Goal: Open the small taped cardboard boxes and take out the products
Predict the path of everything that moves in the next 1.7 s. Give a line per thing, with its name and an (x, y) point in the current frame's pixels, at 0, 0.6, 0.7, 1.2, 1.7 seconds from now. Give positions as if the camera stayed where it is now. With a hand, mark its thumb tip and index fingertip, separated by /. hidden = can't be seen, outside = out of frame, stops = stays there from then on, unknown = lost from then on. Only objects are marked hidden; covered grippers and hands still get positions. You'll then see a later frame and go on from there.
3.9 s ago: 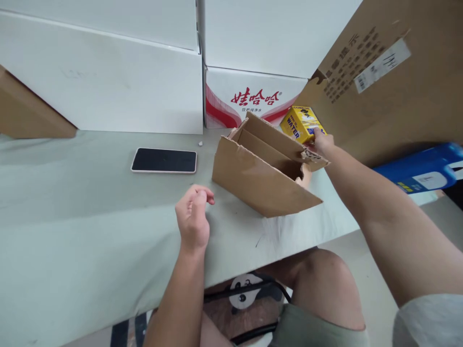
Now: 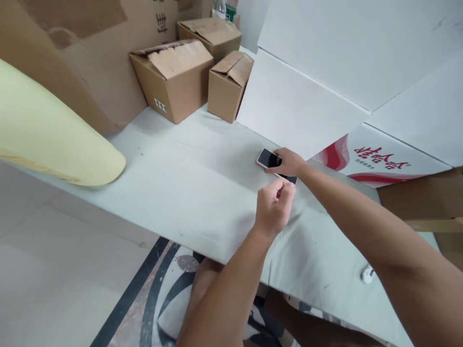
narrow closed cardboard box: (229, 85) (228, 86) (230, 88) (224, 106) (330, 228)
left hand: (294, 182)/(291, 199) (257, 169)/(262, 185) (252, 169)/(258, 184) (234, 166)/(238, 180) (311, 205)/(308, 183)
right hand: (265, 170)/(271, 159) (225, 113)/(228, 89) (218, 104)/(227, 82) (224, 132)/(229, 108) (373, 269)/(378, 229)

